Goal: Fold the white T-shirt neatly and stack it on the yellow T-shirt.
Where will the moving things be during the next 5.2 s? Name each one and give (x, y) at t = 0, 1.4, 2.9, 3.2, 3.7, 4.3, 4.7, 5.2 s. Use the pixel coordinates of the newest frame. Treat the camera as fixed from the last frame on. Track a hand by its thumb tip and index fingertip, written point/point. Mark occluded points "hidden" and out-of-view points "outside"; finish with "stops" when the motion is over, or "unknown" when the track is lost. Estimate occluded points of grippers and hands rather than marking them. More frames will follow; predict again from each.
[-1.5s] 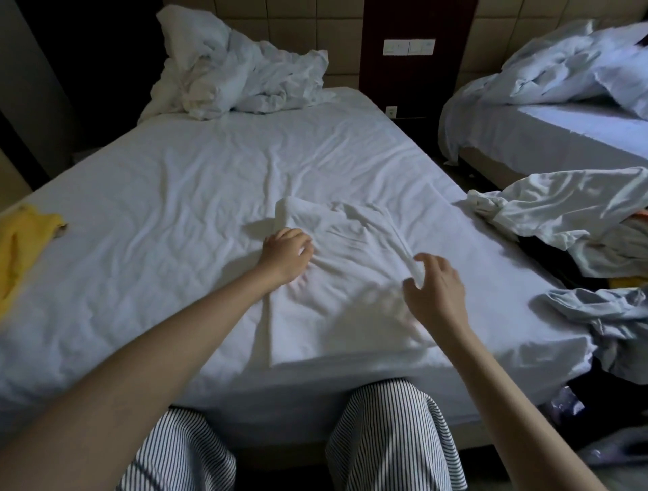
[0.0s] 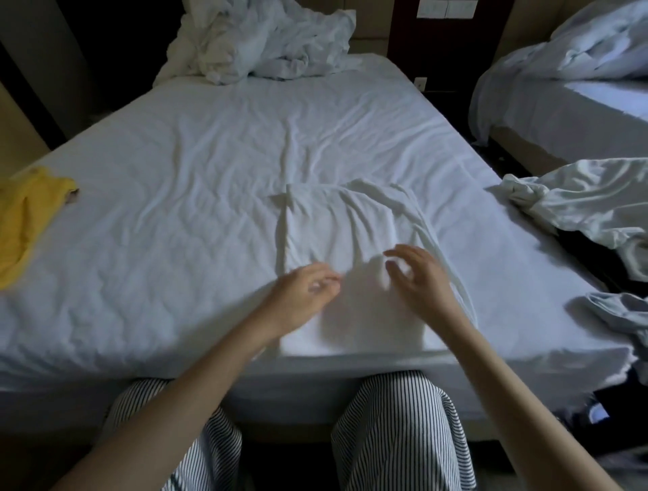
white T-shirt: (362, 265) (103, 284) outside outside outside outside outside outside
left hand: (345, 282)/(341, 278) (79, 216)/(96, 208) outside outside (41, 183)/(15, 187) outside outside outside
right hand: (384, 259)/(381, 253) (157, 223)/(182, 206) outside outside outside outside outside outside

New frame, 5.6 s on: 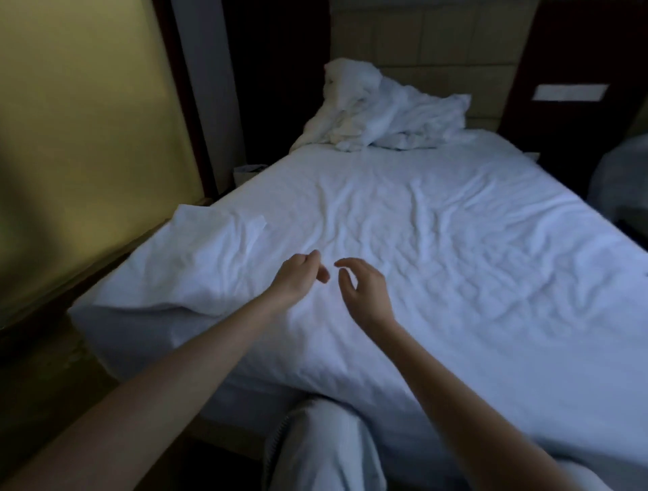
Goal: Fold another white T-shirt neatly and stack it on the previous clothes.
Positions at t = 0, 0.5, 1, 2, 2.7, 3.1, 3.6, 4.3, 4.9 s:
white T-shirt: hidden outside outside outside (624, 303) outside (499, 287) (537, 287) (484, 275)
left hand: (315, 252)/(332, 280) (641, 313)/outside outside (634, 277)/(646, 295) (503, 281)/(496, 288) (562, 329)/(553, 331) (411, 264)/(407, 268) (539, 279)/(542, 273) (423, 229)/(428, 234)
right hand: (342, 270)/(334, 266) outside outside outside (593, 351)/(586, 353) (538, 396)/(508, 372) (598, 352)/(579, 337) (590, 344)/(584, 328) (543, 302)/(552, 278)

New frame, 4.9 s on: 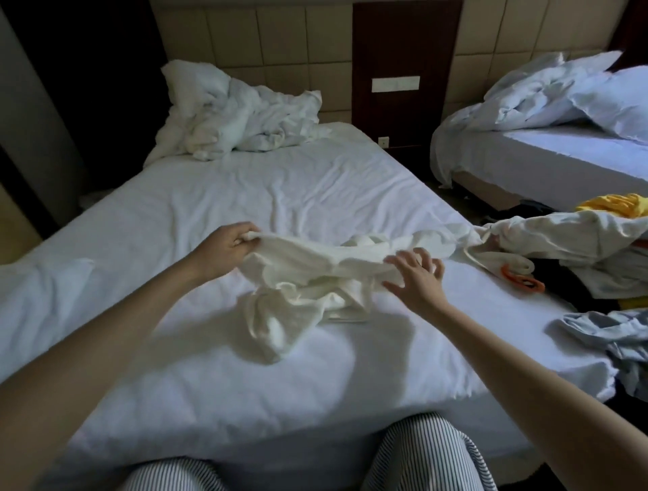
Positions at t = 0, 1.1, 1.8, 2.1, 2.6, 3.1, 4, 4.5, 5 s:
white T-shirt: (319, 275) (268, 282) (230, 273) (257, 248) (300, 267) (291, 247) (306, 244) (290, 248) (261, 264)
left hand: (259, 241)/(263, 246) (244, 189)/(241, 198) (169, 152)/(183, 173) (156, 146)/(176, 171) (221, 248)/(196, 251) (200, 220)/(181, 208) (148, 135)/(151, 136) (143, 161)/(112, 168) (122, 189)/(99, 170)
right hand: (384, 281)/(388, 257) (333, 272)/(339, 265) (311, 227)/(301, 218) (355, 162)/(343, 169) (398, 222)/(397, 196) (390, 139)/(384, 136) (381, 132)/(385, 115) (383, 171)/(376, 145) (353, 173)/(349, 125)

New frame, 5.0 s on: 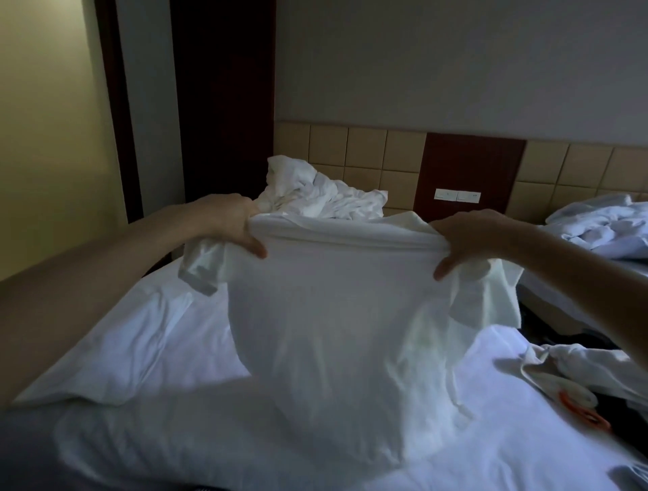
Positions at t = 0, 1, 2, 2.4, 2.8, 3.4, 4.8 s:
white T-shirt: (344, 329) (330, 306) (331, 296) (336, 241) (330, 303) (329, 317) (323, 405)
left hand: (268, 255)/(256, 240) (253, 248)/(259, 247) (265, 262)/(261, 252) (279, 253)/(282, 222) (284, 336)/(282, 327) (277, 355)/(275, 347) (250, 480)/(255, 468)
right hand: (429, 275)/(428, 239) (420, 270)/(420, 259) (393, 262)/(392, 246) (390, 252)/(389, 234) (367, 339)/(375, 314) (401, 356)/(397, 351) outside

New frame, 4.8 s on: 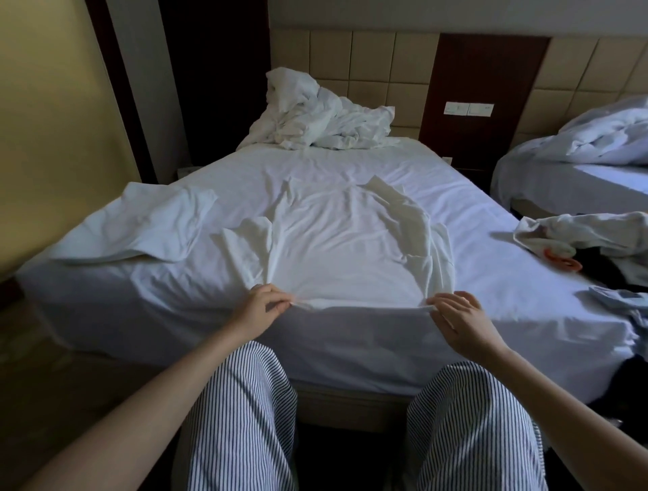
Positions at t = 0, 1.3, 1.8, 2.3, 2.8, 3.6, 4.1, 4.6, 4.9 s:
white T-shirt: (344, 248) (349, 246) (354, 248) (356, 247) (353, 245) (373, 242) (372, 241) (360, 252) (359, 254)
left hand: (290, 302)/(292, 298) (303, 237)/(305, 239) (324, 244)/(324, 234) (337, 260)/(340, 247) (445, 240)/(442, 245) (515, 256)/(510, 258) (460, 217)/(468, 215) (435, 237)/(410, 225) (389, 225)/(387, 234)
right hand: (429, 303)/(430, 313) (273, 332)/(259, 306) (319, 327)/(303, 315) (386, 289)/(376, 277) (458, 272)/(466, 266) (480, 277)/(511, 277) (478, 291)/(490, 269) (452, 291)/(454, 272) (470, 294)/(450, 271)

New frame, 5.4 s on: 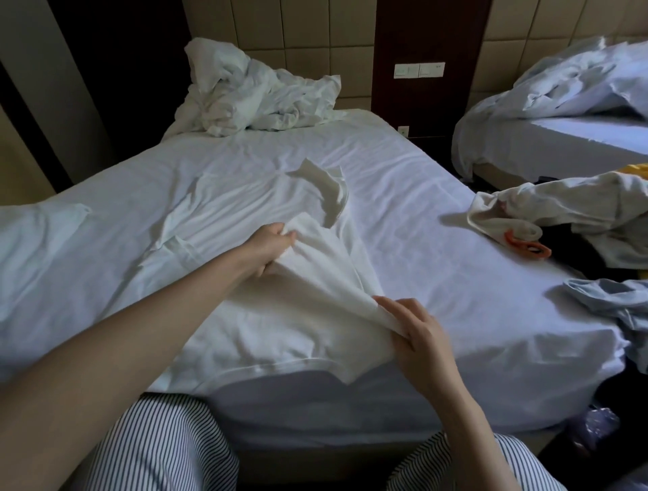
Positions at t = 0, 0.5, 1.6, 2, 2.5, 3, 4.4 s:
white T-shirt: (258, 278) (257, 279) (239, 285) (230, 276) (183, 340) outside (264, 300)
left hand: (295, 231)/(296, 242) (275, 236)/(268, 230) (143, 379)/(164, 313) (115, 360)/(153, 320) (26, 384)/(68, 384) outside (154, 226)/(146, 236)
right hand: (397, 329)/(375, 296) (375, 340)/(367, 316) (354, 372)/(341, 320) (367, 336)/(349, 317) (373, 381)/(408, 424) outside/(366, 451) (351, 208)/(362, 221)

